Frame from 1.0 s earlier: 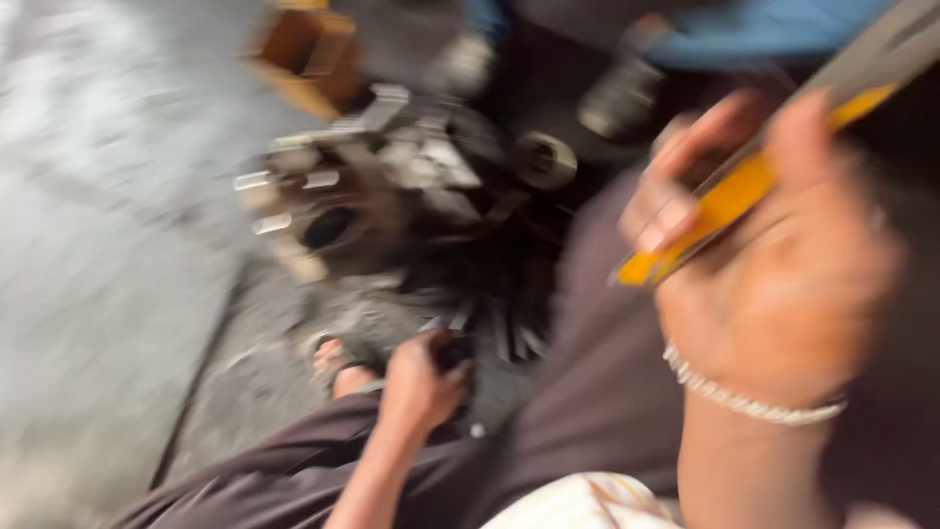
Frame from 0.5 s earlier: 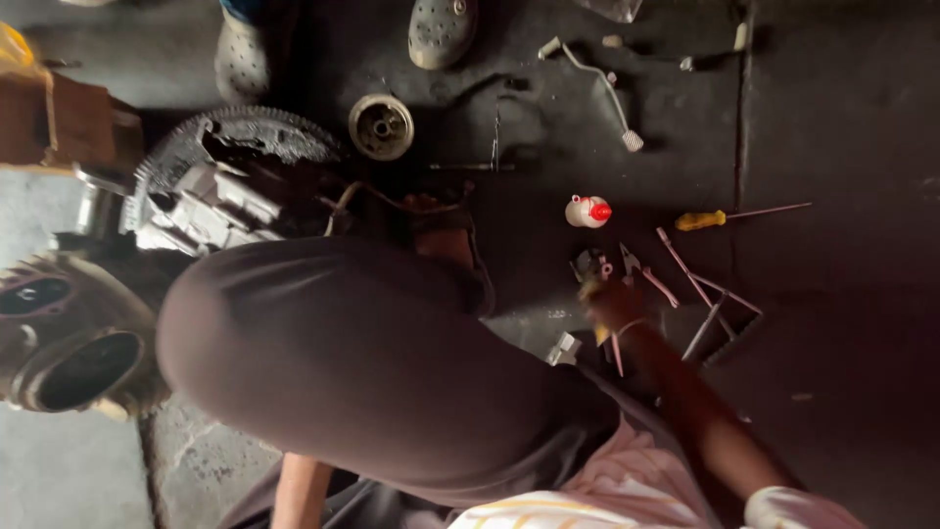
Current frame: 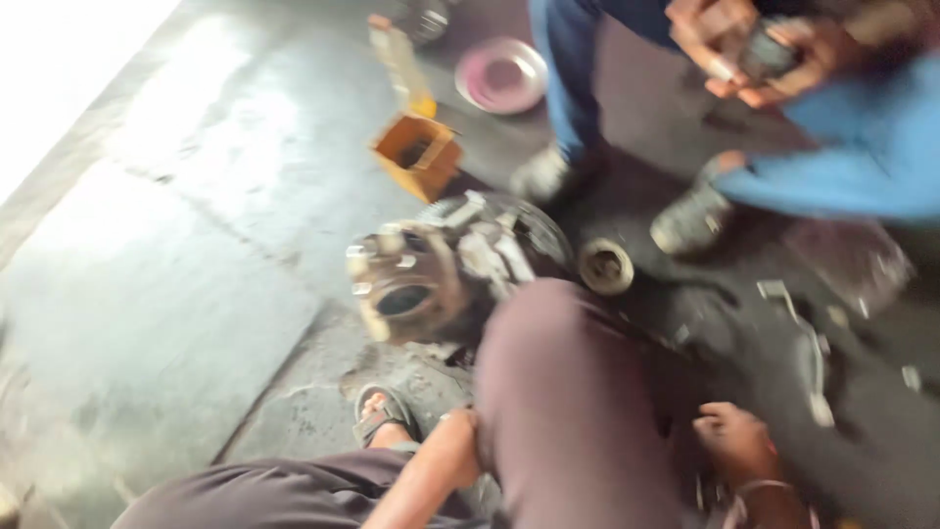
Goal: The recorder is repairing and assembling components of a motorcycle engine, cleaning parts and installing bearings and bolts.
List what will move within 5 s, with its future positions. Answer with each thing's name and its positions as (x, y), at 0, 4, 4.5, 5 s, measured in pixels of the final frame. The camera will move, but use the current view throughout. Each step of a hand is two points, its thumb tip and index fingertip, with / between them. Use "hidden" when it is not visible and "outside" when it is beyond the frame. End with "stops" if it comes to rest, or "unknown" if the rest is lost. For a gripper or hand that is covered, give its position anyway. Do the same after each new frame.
right hand: (700, 419)/(707, 407) (647, 167)/(639, 163) (648, 167)/(642, 161) (582, 145)/(574, 137)

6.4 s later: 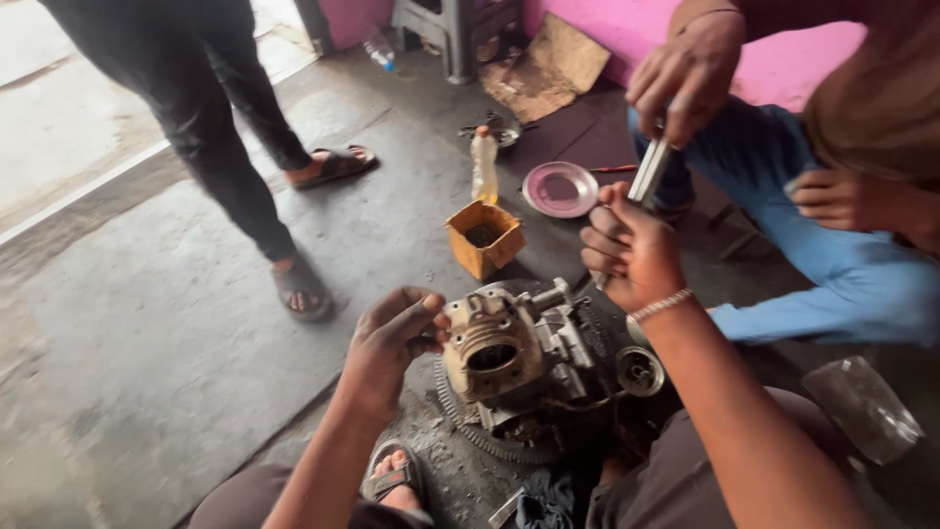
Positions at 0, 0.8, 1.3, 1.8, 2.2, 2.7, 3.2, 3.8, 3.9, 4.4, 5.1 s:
bunch of long steel bolts: (633, 206) (652, 256) (637, 258) (633, 257) (633, 259) (611, 294) (586, 307) (554, 311) (549, 320) (554, 315) (506, 404)
long steel bolt: hidden hidden hidden hidden hidden hidden hidden hidden hidden (582, 264) (509, 330)
long steel bolt: hidden hidden hidden (251, 65) (341, 164) (476, 418) (497, 416) (514, 413) (527, 431) (512, 417) hidden
left hand: (430, 301)/(439, 307) (204, 222)/(267, 182) (208, 168)/(254, 118) (189, 119)/(262, 86) (341, 201)/(371, 186) (499, 373)/(499, 358) (560, 407)/(548, 396) (555, 424)/(548, 406) (550, 432)/(540, 416) (540, 415)/(539, 405) (514, 401)/(514, 391)
right hand: (620, 186)/(610, 201) (655, 215)/(647, 216) (642, 219)/(639, 217) (641, 219)/(634, 217) (635, 216)/(630, 217) (598, 256)/(598, 259) (561, 287)/(547, 308) (527, 330)/(508, 350) (518, 347)/(500, 361) (556, 309)/(508, 295) (510, 394)/(467, 360)

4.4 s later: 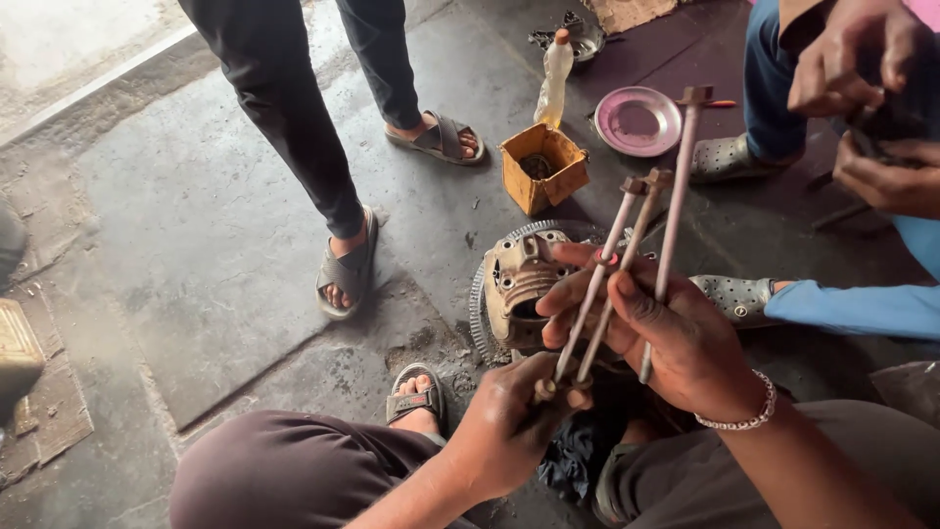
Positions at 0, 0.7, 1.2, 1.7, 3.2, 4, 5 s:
bunch of long steel bolts: (611, 279) (532, 372) (508, 364) (483, 360) (378, 332) (398, 295) (422, 345)
long steel bolt: (673, 228) (561, 296) (534, 302) (664, 191) hidden (461, 310) (480, 359)
left hand: (577, 394)/(578, 381) (552, 376)/(553, 363) (547, 377)/(570, 341) (492, 376)/(530, 352) (338, 275)/(347, 259) (437, 275)/(431, 247) (396, 266)/(402, 266)
right hand: (628, 281)/(564, 251) (551, 373)/(504, 321) (534, 360)/(508, 302) (627, 280)/(583, 228) (477, 146)/(425, 98) (533, 197)/(505, 190) (587, 436)/(578, 415)

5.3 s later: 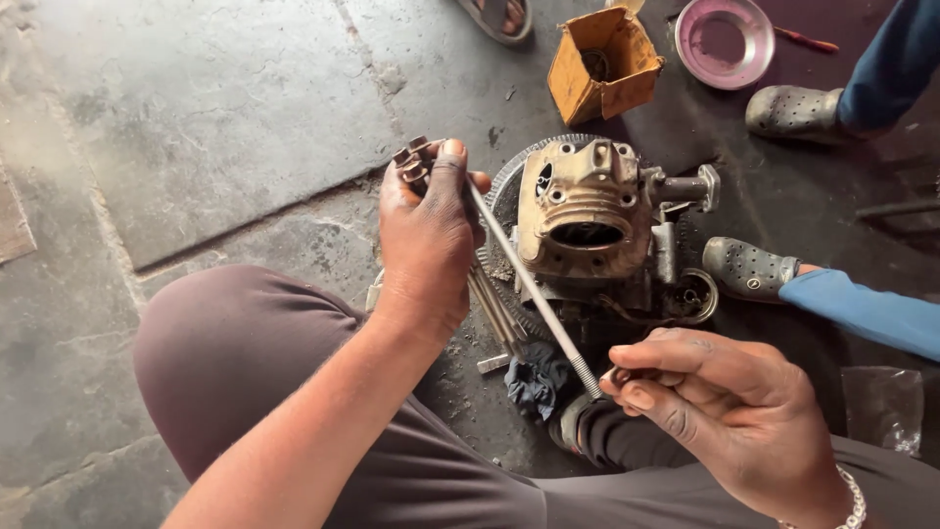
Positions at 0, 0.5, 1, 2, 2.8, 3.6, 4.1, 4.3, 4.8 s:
bunch of long steel bolts: (455, 253) (442, 242) (450, 241) (453, 239) (485, 209) (521, 269) (528, 264) (524, 263) (520, 267)
long steel bolt: (526, 276) (513, 267) (517, 272) (520, 270) (555, 258) (856, 132) (782, 74) (764, 80) (702, 80)
small metal washer: (620, 376) (614, 371) (608, 386) (611, 368) (594, 350) outside hidden hidden hidden
left hand: (450, 144)/(448, 151) (433, 136)/(437, 140) (446, 134)/(446, 139) (450, 137)/(447, 139) (515, 173)/(511, 160) (572, 204)/(565, 211) (579, 192)/(571, 209) (576, 191)/(568, 208) (571, 188)/(564, 203)
right hand: (635, 394)/(618, 363) (621, 396)/(621, 353) (625, 389)/(616, 373) (629, 377)/(607, 345) (606, 367)/(598, 333) outside (913, 2)/outside (857, 5)/outside (812, 20)/(793, 34)

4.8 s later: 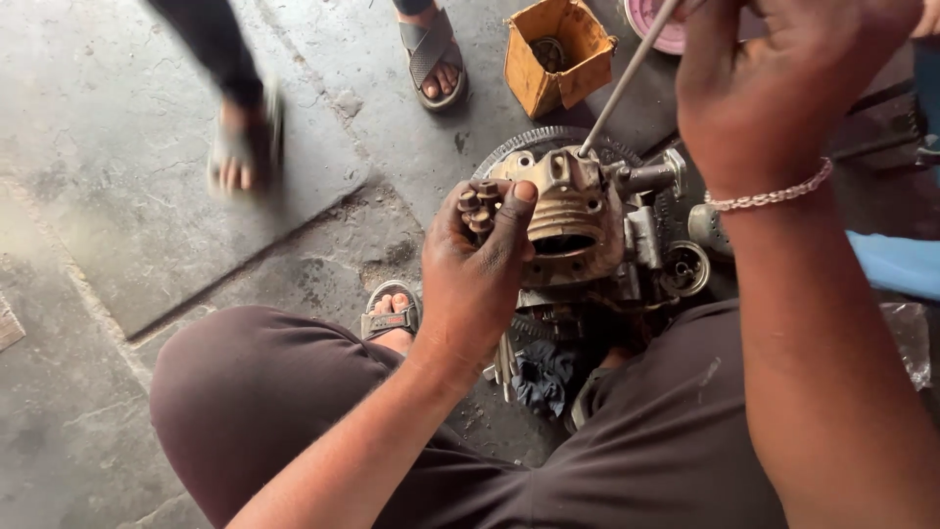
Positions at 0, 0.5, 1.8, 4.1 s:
bunch of long steel bolts: (488, 272) (467, 401) (593, 326) (505, 133)
long steel bolt: (634, 66) (600, 88) (598, 136) (598, 149)
left hand: (525, 188)/(522, 202) (560, 375)/(565, 294) (617, 341)/(591, 257) (519, 129)/(510, 93)
right hand: outside/(713, 10) (629, 52)/(626, 38) (609, 158)/(608, 122) (674, 127)/(662, 68)

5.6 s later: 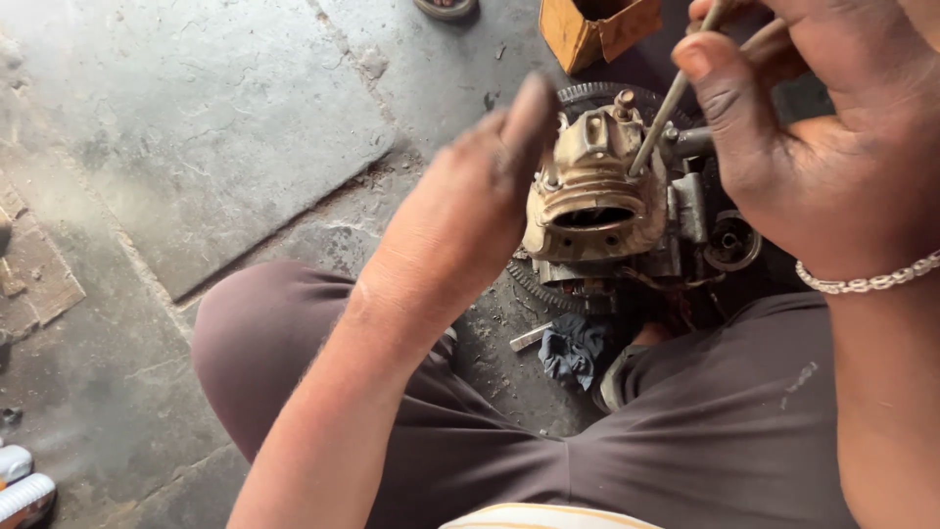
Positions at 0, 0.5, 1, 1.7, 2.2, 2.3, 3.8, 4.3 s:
bunch of long steel bolts: hidden (525, 118) (469, 184) (522, 124) (558, 88) (571, 93) hidden hidden
long steel bolt: hidden hidden (661, 107) (639, 163) (638, 169) (637, 168) hidden hidden
long steel bolt: (549, 176) (556, 165) (561, 144) (568, 164) (568, 164) (568, 164) hidden hidden
left hand: (515, 137)/(535, 119) (556, 123)/(521, 127) (553, 149)/(557, 145) (556, 160)/(561, 116) (509, 34)/(580, 59) (523, 27)/(584, 40) unknown

